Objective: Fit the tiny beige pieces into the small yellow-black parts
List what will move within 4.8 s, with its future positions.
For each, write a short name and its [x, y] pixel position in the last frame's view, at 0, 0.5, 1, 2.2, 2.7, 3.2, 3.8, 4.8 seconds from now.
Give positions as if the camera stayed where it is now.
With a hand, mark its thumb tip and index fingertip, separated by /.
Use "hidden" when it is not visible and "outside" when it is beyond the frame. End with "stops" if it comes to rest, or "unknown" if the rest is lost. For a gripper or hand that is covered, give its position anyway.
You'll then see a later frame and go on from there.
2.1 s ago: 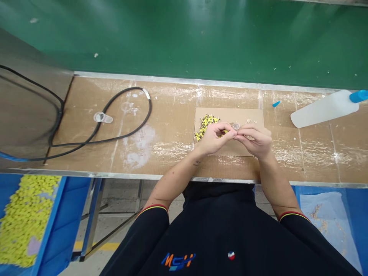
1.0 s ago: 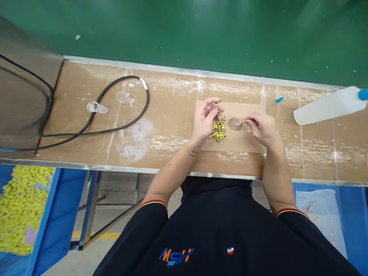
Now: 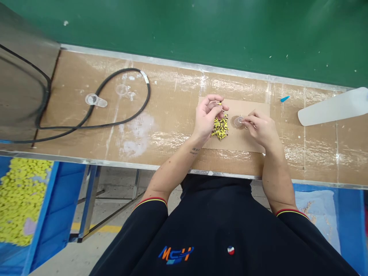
small yellow-black part: [219, 104] [238, 119] [248, 127] [249, 130] [248, 129] [246, 127] [245, 128] [249, 126]
tiny beige piece: [241, 121] [255, 122] [249, 125] hidden hidden hidden hidden hidden
left hand: [223, 106]/[221, 101] [241, 118]/[236, 115] [247, 129]/[245, 125] [248, 133]/[249, 126] [247, 131]/[250, 125] [244, 129]/[246, 119] [241, 130]/[249, 118] [244, 131]/[246, 127]
right hand: [243, 122]/[240, 124] [254, 122]/[253, 122] [249, 128]/[249, 128] [247, 129]/[247, 131] [246, 128]/[245, 130] [245, 126]/[245, 130] [243, 128]/[245, 132] [248, 132]/[249, 130]

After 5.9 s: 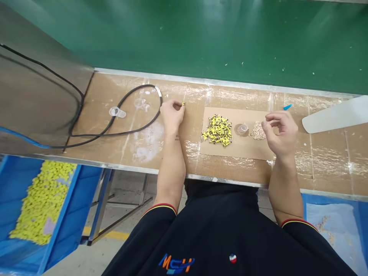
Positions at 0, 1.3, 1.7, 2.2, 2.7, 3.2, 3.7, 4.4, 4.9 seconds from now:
small yellow-black part: hidden hidden hidden hidden [245, 130] [244, 134] [220, 110] [219, 110] [216, 111]
tiny beige piece: hidden hidden hidden hidden [256, 133] [246, 134] [248, 129] stops
left hand: [183, 107]/[183, 105] [223, 126]/[226, 123] [226, 128]/[227, 130] [224, 121]/[226, 122] [245, 133]/[247, 135] [245, 134]/[244, 137] [222, 111]/[225, 103] [222, 112]/[218, 108] [221, 113]/[221, 110]
right hand: [264, 122]/[265, 120] [263, 129]/[260, 131] [268, 128]/[267, 128] [270, 131]/[268, 133] [255, 133]/[256, 135] [244, 135]/[244, 136] [251, 129]/[247, 132] [247, 131]/[245, 132] [247, 131]/[245, 133]

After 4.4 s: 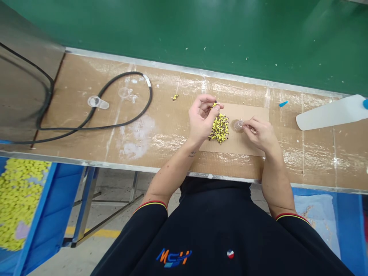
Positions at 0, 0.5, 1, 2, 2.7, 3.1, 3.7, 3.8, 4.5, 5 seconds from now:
small yellow-black part: [216, 104] [212, 105] [226, 112] [231, 115] [232, 115] [233, 115] [236, 121] [239, 122] [246, 132] [246, 133]
tiny beige piece: [241, 124] [242, 125] [253, 126] hidden hidden hidden [249, 132] [247, 132] hidden hidden
left hand: [219, 107]/[215, 102] [218, 108]/[217, 104] [231, 115]/[230, 110] [226, 118]/[230, 120] [230, 117]/[231, 118] [233, 117]/[226, 119] [239, 126]/[232, 118] [240, 127]/[236, 118] [246, 133]/[241, 130] [246, 134]/[241, 131]
right hand: [243, 127]/[241, 128] [243, 127]/[241, 129] [253, 126]/[253, 129] [291, 122]/[285, 124] [306, 124]/[302, 124] [297, 124]/[300, 129] [252, 132]/[253, 132] [248, 132]/[248, 134] [246, 131]/[246, 133] [245, 131]/[245, 133]

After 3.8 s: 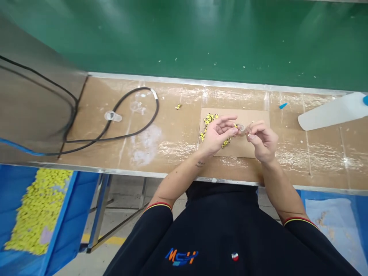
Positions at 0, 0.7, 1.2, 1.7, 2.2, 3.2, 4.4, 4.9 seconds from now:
small yellow-black part: [236, 126] [244, 135] [244, 136] [243, 136] [243, 135] [174, 108] [178, 106] [178, 106]
blue pointed nozzle cap: [283, 106] [283, 106] [283, 106] [283, 106] [283, 106] [283, 106] [248, 123] [246, 124]
left hand: [239, 131]/[235, 122] [244, 136]/[240, 133] [245, 137]/[241, 134] [246, 136]/[242, 134] [246, 137]/[242, 137] [178, 106]/[182, 101] [201, 111]/[206, 112] [230, 136]/[229, 121]
right hand: [247, 135]/[248, 136] [245, 134]/[245, 136] [244, 134]/[244, 136] [242, 134]/[244, 138] [241, 135]/[244, 138] [291, 114]/[289, 107] [250, 125]/[246, 123] [249, 125]/[244, 125]

